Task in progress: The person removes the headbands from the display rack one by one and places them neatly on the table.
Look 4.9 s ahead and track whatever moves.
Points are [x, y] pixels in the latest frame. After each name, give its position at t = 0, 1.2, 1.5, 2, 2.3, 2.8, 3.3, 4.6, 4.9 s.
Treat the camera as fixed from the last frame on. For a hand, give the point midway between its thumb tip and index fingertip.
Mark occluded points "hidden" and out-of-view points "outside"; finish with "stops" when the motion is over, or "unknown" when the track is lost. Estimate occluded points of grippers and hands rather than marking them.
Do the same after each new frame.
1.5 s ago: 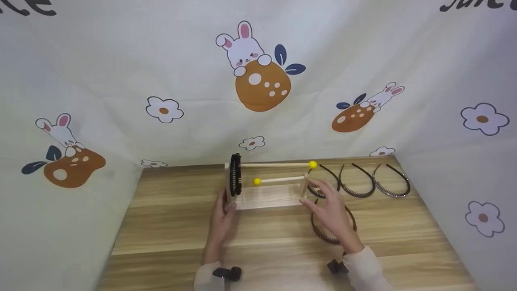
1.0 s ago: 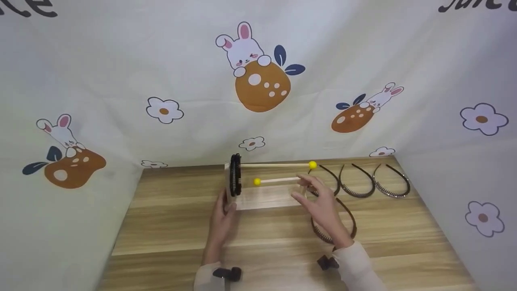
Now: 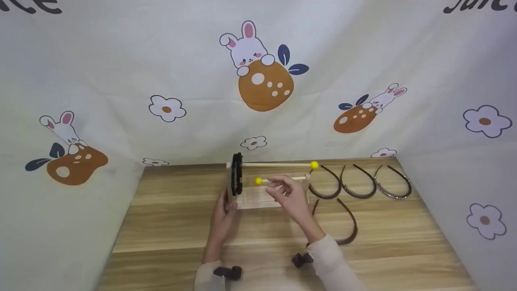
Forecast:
black toothed headband: [240, 173] [240, 173] [240, 173] [240, 173] [241, 173] [241, 172] [242, 173] [249, 173] [256, 172]
right hand: [264, 187] [245, 187] [242, 186] [237, 188] [236, 190] [234, 189] [234, 192] [248, 188] [254, 184]

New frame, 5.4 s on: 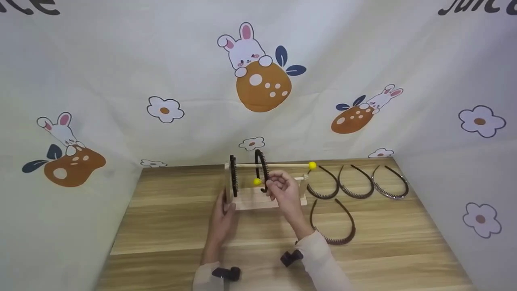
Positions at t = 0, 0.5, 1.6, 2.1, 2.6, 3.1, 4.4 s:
black toothed headband: [263, 171] [270, 168] [292, 160] [303, 158] [313, 158] [324, 159] [343, 178]
right hand: [264, 181] [274, 178] [298, 170] [310, 168] [320, 168] [331, 168] [339, 189]

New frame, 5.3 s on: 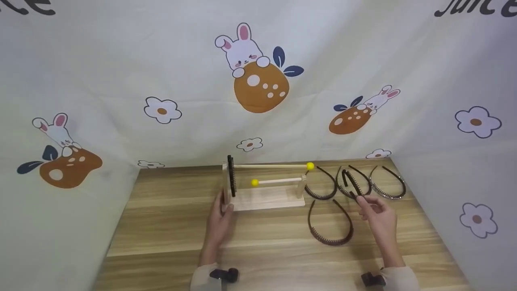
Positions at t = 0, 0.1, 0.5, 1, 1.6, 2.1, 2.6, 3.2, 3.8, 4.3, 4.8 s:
black toothed headband: [353, 184] [351, 189] [358, 193] [366, 199] [372, 213] [376, 220] stops
right hand: [356, 201] [358, 203] [362, 211] [366, 220] [376, 235] [383, 242] [385, 246] [383, 246] [382, 243] [377, 232] [364, 225]

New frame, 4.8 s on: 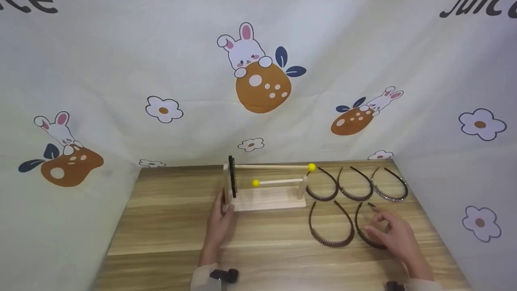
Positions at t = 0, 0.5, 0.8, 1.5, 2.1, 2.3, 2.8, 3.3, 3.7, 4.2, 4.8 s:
right hand: [366, 227] [349, 222] [340, 215] [325, 205] [303, 197] [296, 196] [280, 197] [261, 202] [253, 192] [243, 190] [237, 191]

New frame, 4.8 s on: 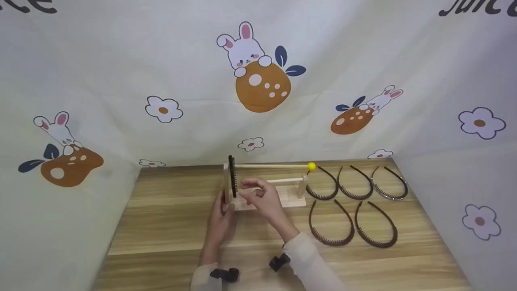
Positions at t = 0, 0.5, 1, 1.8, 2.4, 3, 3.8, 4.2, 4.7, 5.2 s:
black toothed headband: [233, 176] [232, 175] [232, 175] [232, 175] [232, 176] [232, 176] [235, 178] [238, 179] [244, 175] [248, 171]
right hand: [237, 190] [234, 192] [232, 188] [229, 192] [227, 190] [225, 195] [231, 195] [235, 194] [241, 188] [248, 184]

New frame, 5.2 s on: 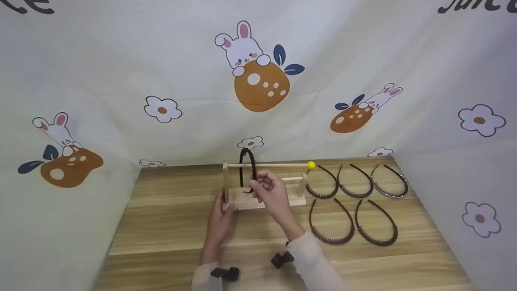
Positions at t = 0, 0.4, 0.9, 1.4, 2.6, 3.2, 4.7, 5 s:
black toothed headband: [248, 170] [254, 166] [261, 163] [270, 160] [295, 153] [304, 154] [335, 160] [342, 167]
right hand: [248, 183] [254, 179] [263, 176] [273, 173] [298, 168] [307, 168] [336, 173] [338, 182]

